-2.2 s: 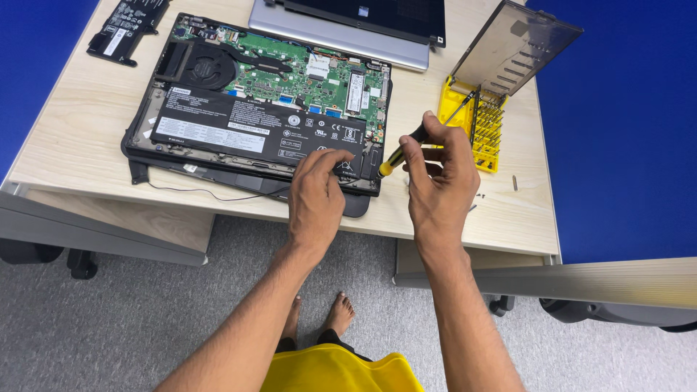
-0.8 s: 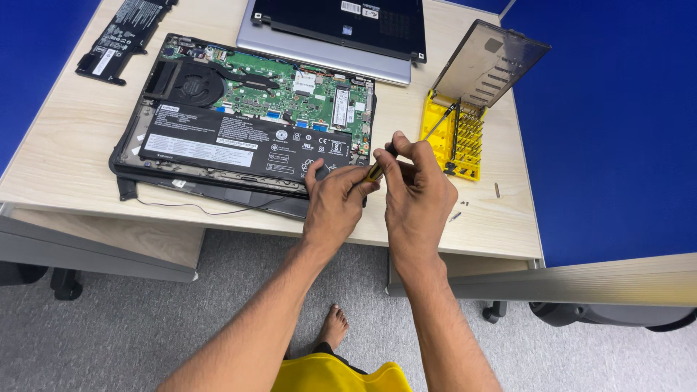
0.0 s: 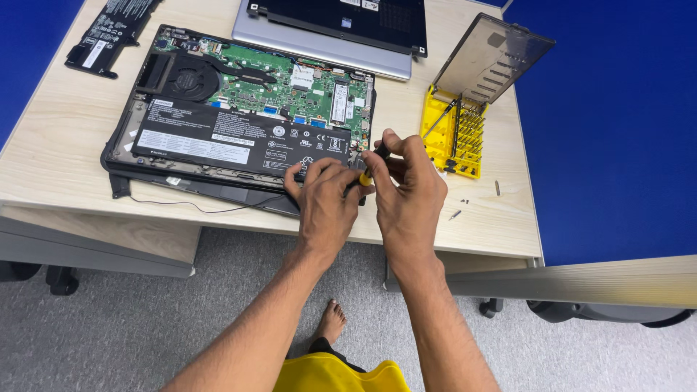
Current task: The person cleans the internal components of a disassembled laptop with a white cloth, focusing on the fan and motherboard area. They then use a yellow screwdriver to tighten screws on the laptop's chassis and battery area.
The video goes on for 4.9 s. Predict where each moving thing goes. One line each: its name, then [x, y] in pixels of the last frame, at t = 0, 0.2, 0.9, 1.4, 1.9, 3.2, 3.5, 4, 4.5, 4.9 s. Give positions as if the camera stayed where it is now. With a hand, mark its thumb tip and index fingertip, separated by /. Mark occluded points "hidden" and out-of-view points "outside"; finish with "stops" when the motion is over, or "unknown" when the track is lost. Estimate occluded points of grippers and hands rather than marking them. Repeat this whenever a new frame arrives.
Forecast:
yellow and black screwdriver: [374, 166] [372, 167] [388, 161] [382, 158] stops
left hand: [360, 187]/[361, 177] [358, 187]/[363, 177] [381, 184]/[383, 165] [378, 179]/[368, 175] [373, 183]/[371, 169] [377, 187]/[372, 155] [371, 183]/[362, 171] [375, 190]/[364, 173] [379, 192]/[370, 161] [379, 194]/[364, 169]
right hand: [368, 157]/[386, 151] [367, 155]/[386, 155] [383, 154]/[404, 146] [371, 153]/[401, 138] [376, 159]/[400, 141] [390, 152]/[410, 133] [370, 158]/[399, 138] [380, 155]/[406, 144] [384, 151]/[405, 134] [386, 150]/[409, 136]

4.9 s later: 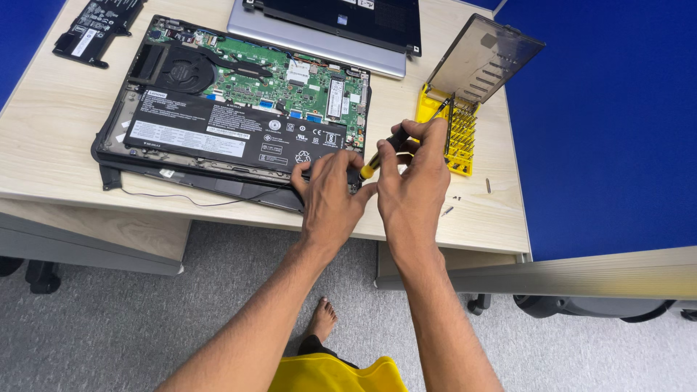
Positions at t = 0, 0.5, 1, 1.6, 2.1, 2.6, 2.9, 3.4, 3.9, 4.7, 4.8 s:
yellow and black screwdriver: [380, 157] [381, 157] [381, 154] [381, 155] [377, 152] [379, 153] [379, 152] [380, 151] [378, 144] [385, 147] [395, 148]
left hand: [375, 190]/[361, 166] [377, 188]/[363, 163] [370, 186]/[364, 154] [367, 186]/[363, 161] [366, 185]/[358, 157] [364, 187]/[363, 167] [365, 188]/[358, 169] [359, 188]/[359, 166] [354, 186]/[355, 173] [362, 182]/[362, 163] [368, 177]/[370, 157]
right hand: [384, 147]/[407, 133] [385, 144]/[411, 130] [383, 145]/[406, 126] [381, 146]/[405, 128] [380, 146]/[401, 124] [379, 147]/[405, 123] [382, 145]/[405, 125] [388, 147]/[406, 121] [372, 147]/[394, 123] [382, 140]/[407, 117] [398, 137]/[427, 118]

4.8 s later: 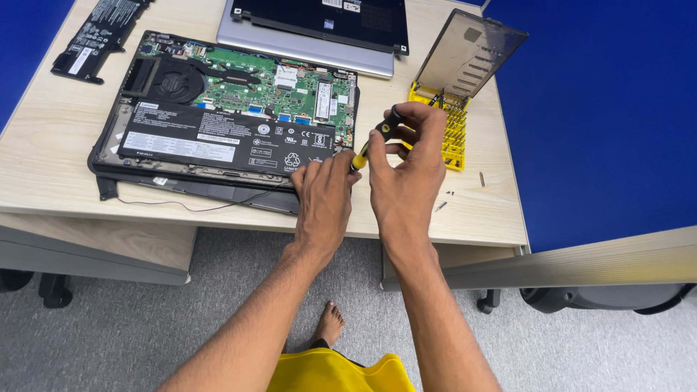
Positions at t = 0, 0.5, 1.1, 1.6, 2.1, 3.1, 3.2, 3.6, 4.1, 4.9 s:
yellow and black screwdriver: [372, 144] [453, 152] [487, 160] [479, 160] [480, 169] [463, 163] [462, 162] [460, 161] [461, 165] [462, 167]
left hand: [354, 175]/[354, 155] [389, 185]/[386, 177] [405, 183]/[397, 174] [401, 197]/[394, 183] [398, 195]/[390, 187] [341, 178]/[318, 142] [341, 177]/[319, 144] [339, 177]/[320, 144] [337, 175]/[312, 128] [342, 177]/[316, 124]
right hand: [374, 133]/[401, 112] [456, 143]/[496, 130] [492, 153]/[529, 143] [485, 153]/[519, 144] [483, 163]/[519, 154] [465, 149]/[498, 136] [464, 148]/[495, 134] [461, 149]/[491, 134] [463, 152]/[494, 138] [463, 154]/[497, 140]

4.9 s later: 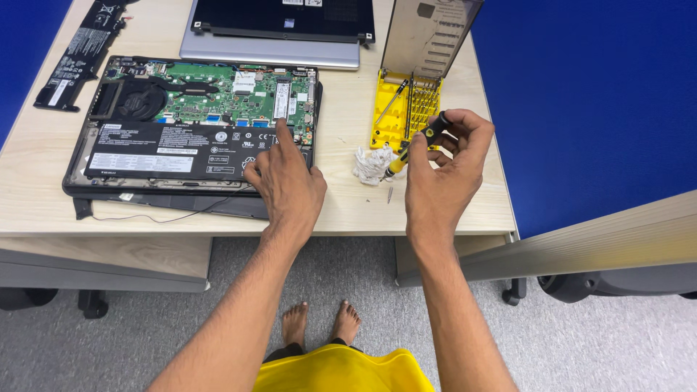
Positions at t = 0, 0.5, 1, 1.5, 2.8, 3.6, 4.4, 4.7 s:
yellow and black screwdriver: [411, 150] [420, 162] [439, 188] [426, 188] [437, 188] stops
left hand: [311, 174]/[276, 124] [309, 171]/[281, 121] [304, 168]/[290, 129] [302, 173]/[289, 131] [280, 162]/[295, 151] [292, 162]/[298, 139] [299, 168]/[303, 152] [299, 165]/[302, 149]
right hand: [416, 137]/[448, 117] [427, 153]/[460, 139] [451, 196]/[472, 193] [432, 201]/[453, 187] [300, 181]/[310, 164] [306, 150]/[312, 142] [217, 245]/[211, 221] [176, 228]/[173, 204]

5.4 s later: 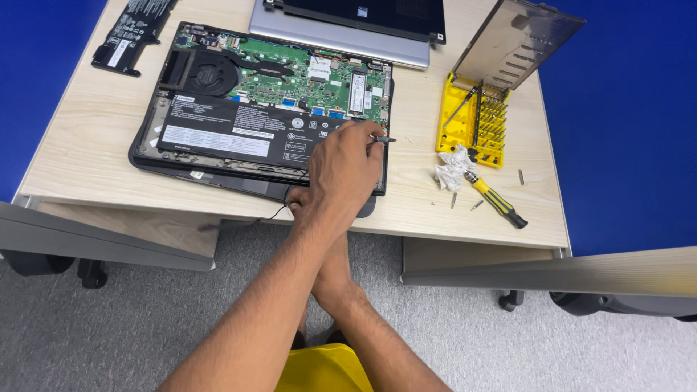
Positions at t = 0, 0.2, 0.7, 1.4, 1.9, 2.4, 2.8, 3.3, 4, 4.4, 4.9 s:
crumpled white cloth: [454, 169] [454, 169] [454, 169] [454, 169] [454, 169] [454, 169] [450, 159] [389, 135] [380, 149] [379, 148] [412, 164]
small black wired laptop speaker: [380, 139] [383, 138] [355, 141] [354, 124] [356, 122] [370, 128] [368, 143] [350, 136] [363, 131] stops
small black wired laptop speaker: [209, 226] hidden hidden hidden [305, 138] stops
left hand: [377, 146]/[376, 135] [381, 144]/[380, 134] [354, 124]/[354, 144] [345, 147]/[350, 121] [331, 101]/[337, 83] [362, 86]/[380, 72] [381, 152]/[383, 131] [367, 133]/[367, 120] [360, 122]/[357, 119] stops
right hand: [282, 227]/[288, 204] [296, 232]/[308, 201] [358, 138]/[352, 136] [369, 110]/[365, 101] [363, 135]/[367, 127] [396, 133]/[398, 124] [442, 177]/[461, 150] [394, 148]/[400, 136] [376, 169]/[377, 152] [376, 169]/[376, 152] [412, 155]/[427, 156]

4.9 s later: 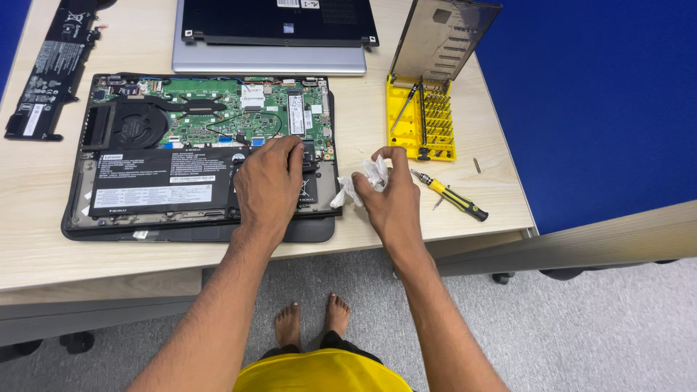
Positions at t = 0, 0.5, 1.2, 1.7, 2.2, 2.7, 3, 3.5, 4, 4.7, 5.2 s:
crumpled white cloth: [362, 182] [343, 178] [327, 170] [330, 180] [330, 185] [334, 178] [364, 168] [328, 174] [323, 176] [323, 177] [358, 170]
right hand: [361, 172]/[378, 169] [329, 208]/[322, 180] [327, 189]/[325, 172] [327, 205]/[321, 183] [325, 209]/[323, 186] [323, 207]/[323, 181] [369, 167]/[365, 159] [332, 167]/[338, 156] [318, 197]/[320, 171] [321, 195]/[323, 174] [356, 159]/[361, 162]

